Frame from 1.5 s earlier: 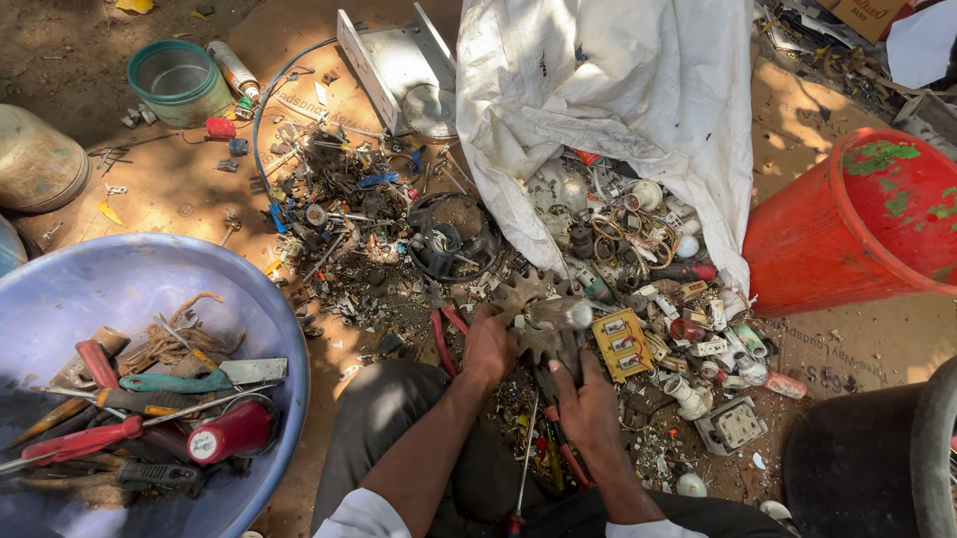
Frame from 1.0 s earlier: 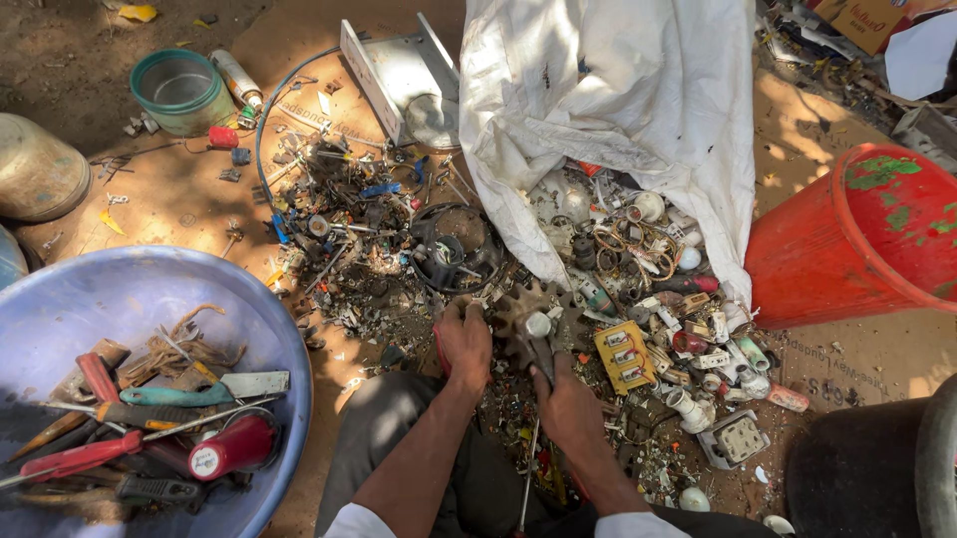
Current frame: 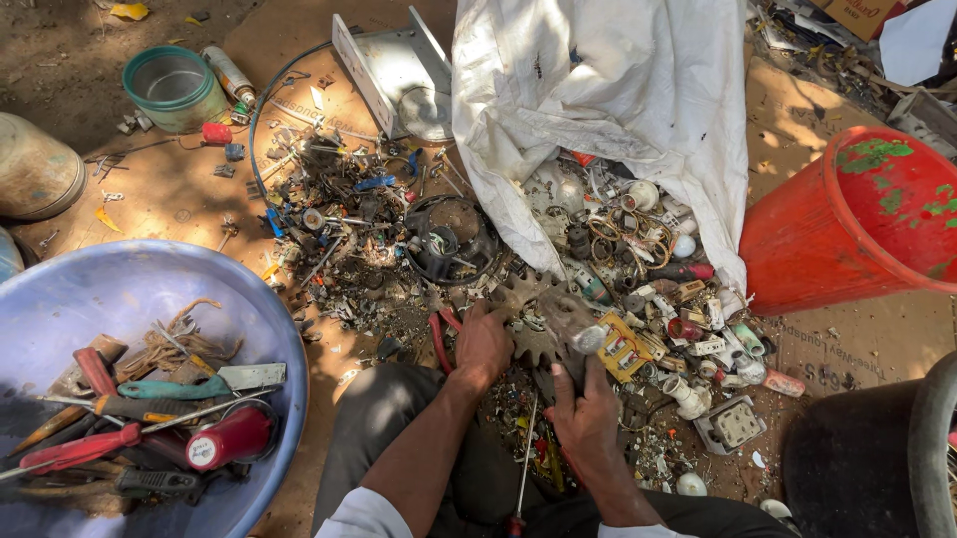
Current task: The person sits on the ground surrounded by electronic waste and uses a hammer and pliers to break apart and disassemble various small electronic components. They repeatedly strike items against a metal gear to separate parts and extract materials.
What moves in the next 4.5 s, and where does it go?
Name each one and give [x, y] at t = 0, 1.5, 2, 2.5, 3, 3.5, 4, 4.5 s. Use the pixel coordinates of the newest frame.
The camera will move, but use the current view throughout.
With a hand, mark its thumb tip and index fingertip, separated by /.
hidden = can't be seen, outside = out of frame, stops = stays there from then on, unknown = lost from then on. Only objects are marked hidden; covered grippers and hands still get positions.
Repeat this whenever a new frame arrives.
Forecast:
metal hammer: [573, 356] [537, 438] [546, 442] [546, 442] [546, 442] [546, 442] [546, 430] [551, 445]
small white electrical part: hidden hidden hidden [682, 307] [593, 398] [556, 365] hidden hidden
left hand: [501, 337]/[510, 317] [497, 336]/[504, 335] [503, 305]/[508, 307] [502, 297]/[508, 299] [518, 337]/[512, 330] [552, 374]/[551, 361] [502, 329]/[502, 320] [478, 298]/[480, 300]
right hand: [554, 370]/[570, 350] [521, 448]/[545, 453] [644, 337]/[649, 328] [664, 311]/[669, 300] [594, 398]/[595, 388] [563, 374]/[561, 363] [555, 403]/[561, 393] [563, 419]/[548, 429]

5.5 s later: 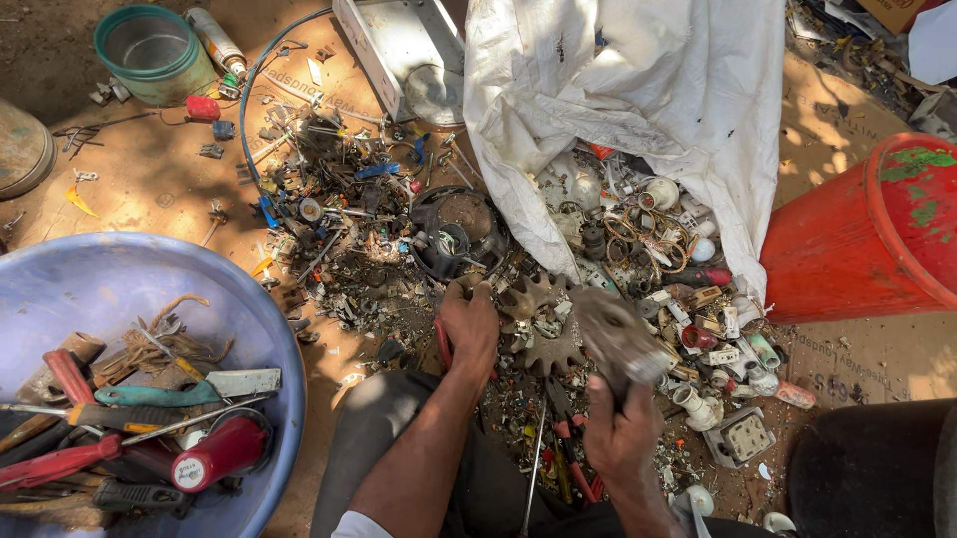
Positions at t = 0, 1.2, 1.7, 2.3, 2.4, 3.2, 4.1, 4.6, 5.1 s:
metal hammer: [619, 366] [568, 349] [602, 380] [608, 381] [578, 368] [562, 363] [586, 377] [574, 381] [573, 365]
red-handled pliers: [449, 338] [451, 333] [464, 341] [461, 343] [462, 343] [465, 349] [451, 335] stops
left hand: [484, 284]/[481, 281] [511, 324]/[514, 313] [469, 285]/[468, 285] [463, 289]/[464, 290] [461, 290]/[462, 291] [482, 293]/[482, 290] [510, 322]/[526, 309] [519, 321]/[520, 310] [512, 321]/[512, 322]
right hand: [592, 380]/[599, 362] [561, 372]/[581, 356] [566, 381]/[584, 355] [575, 384]/[587, 364] [563, 382]/[578, 362] [551, 375]/[568, 356] [575, 385]/[572, 384] [567, 385]/[561, 382] [564, 382]/[572, 371]

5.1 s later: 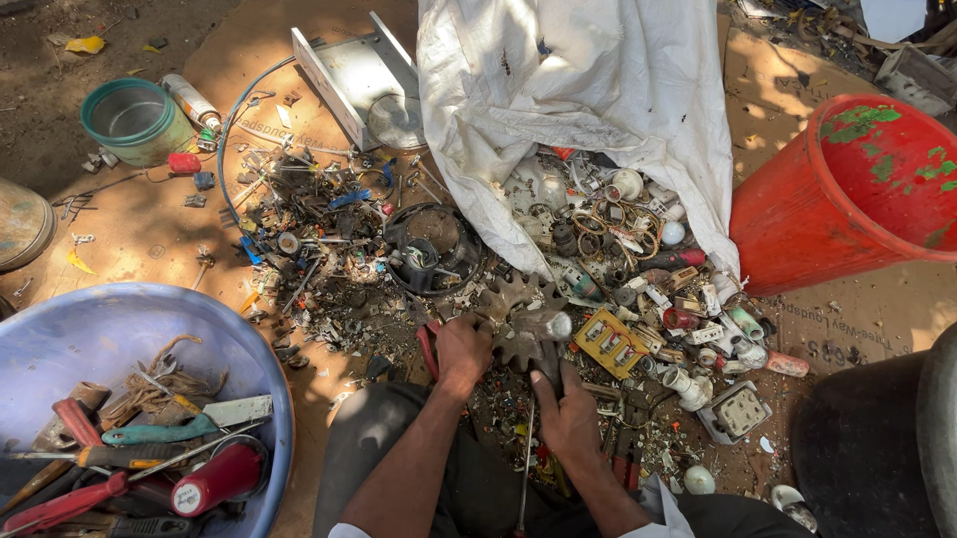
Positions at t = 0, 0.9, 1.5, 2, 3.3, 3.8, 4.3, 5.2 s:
metal hammer: [547, 359] [551, 352] [525, 354] [547, 397] [531, 445] stops
red-handled pliers: [431, 341] [430, 345] [450, 352] [432, 347] [443, 346] stops
left hand: [484, 324]/[486, 325] [479, 325]/[481, 327] [453, 310]/[455, 307] [490, 307]/[488, 296] [552, 482]/[559, 484] [541, 473]/[540, 457] [524, 433]/[531, 437] [479, 371]/[486, 374]
right hand: [536, 375]/[545, 364] [531, 369]/[549, 348] [527, 369]/[543, 352] [529, 406]/[529, 413] [568, 485]/[569, 470] [559, 484]/[561, 467] [550, 481]/[549, 464] [529, 321]/[545, 312]

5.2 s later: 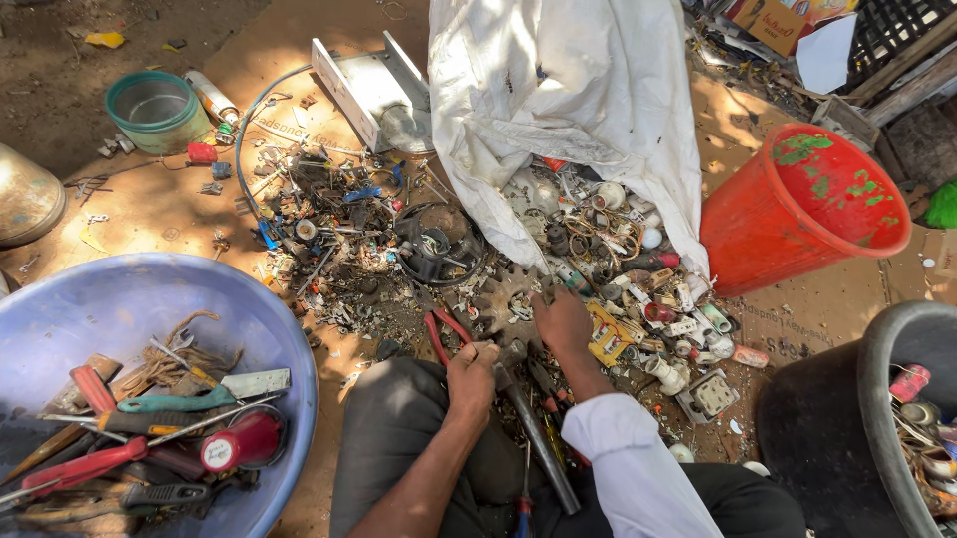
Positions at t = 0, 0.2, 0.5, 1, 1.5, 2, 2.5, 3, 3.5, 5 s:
handful of broken fragments: hidden hidden hidden hidden hidden hidden [523, 297] [526, 298] [563, 310] [482, 257]
right hand: [537, 301]/[550, 294] [539, 287]/[545, 282] [526, 305]/[520, 294] [543, 298]/[542, 287] [531, 309]/[540, 309] [525, 309]/[535, 301] [525, 304]/[535, 298] [526, 304]/[535, 300] [548, 290]/[545, 294] [488, 212]/[472, 229]

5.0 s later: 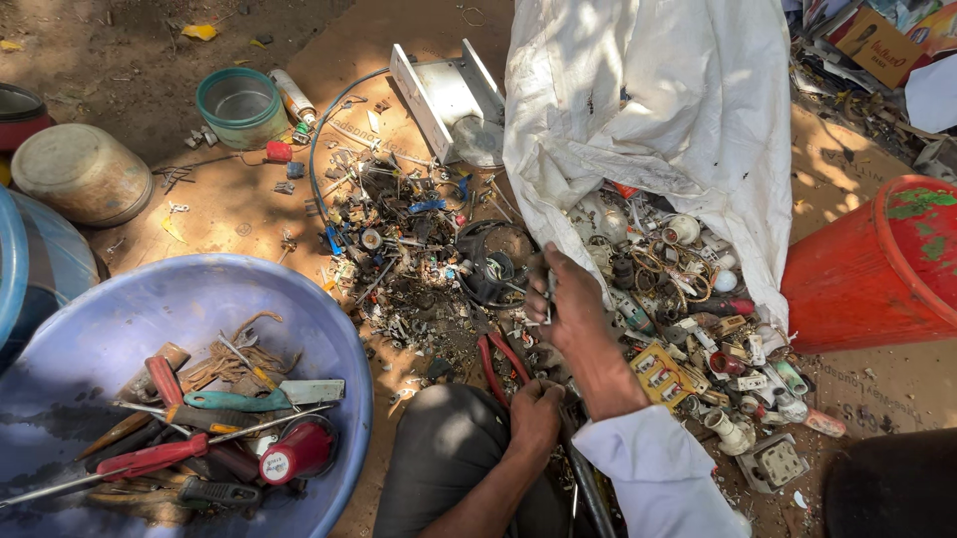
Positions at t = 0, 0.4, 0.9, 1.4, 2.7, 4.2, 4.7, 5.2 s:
handful of broken fragments: [547, 296] [634, 509] hidden hidden hidden hidden hidden hidden
left hand: [558, 387]/[561, 392] [553, 389]/[558, 392] [534, 373]/[577, 391] [548, 395]/[590, 418] [550, 362]/[545, 361] [597, 383]/[607, 379] [600, 375]/[604, 396] [597, 373]/[603, 392]
right hand: [559, 251]/[540, 266] [632, 455]/[619, 477] unknown

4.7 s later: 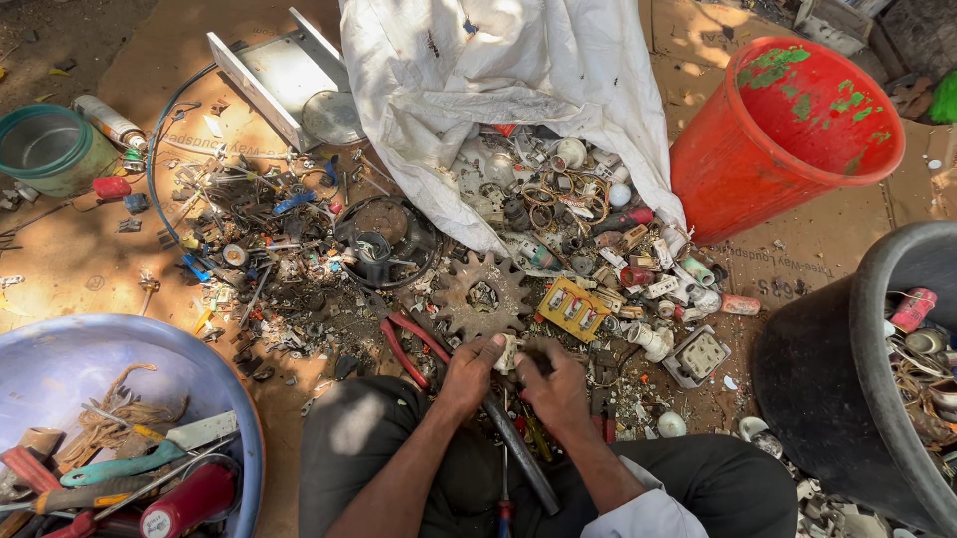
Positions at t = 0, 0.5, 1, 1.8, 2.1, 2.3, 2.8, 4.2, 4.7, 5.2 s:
white ceramic socket block: [505, 353] [506, 351] [505, 354] [502, 356] [508, 365] [500, 367] [502, 364] [499, 361] [482, 345] [439, 338]
left hand: [501, 335]/[515, 352] [498, 333]/[512, 349] [496, 332]/[506, 356] [496, 330]/[506, 359] [507, 340]/[507, 360] [497, 336]/[493, 371] [496, 335]/[495, 363] [491, 331]/[499, 354] [476, 330]/[488, 340] [426, 320]/[442, 326]
right hand: [519, 358]/[517, 356] [518, 360]/[521, 346] [518, 360]/[523, 356] [535, 354]/[531, 348] [519, 357]/[519, 362] [509, 366]/[513, 357] [515, 360]/[515, 358] [518, 353]/[517, 348] outside/[894, 519] outside

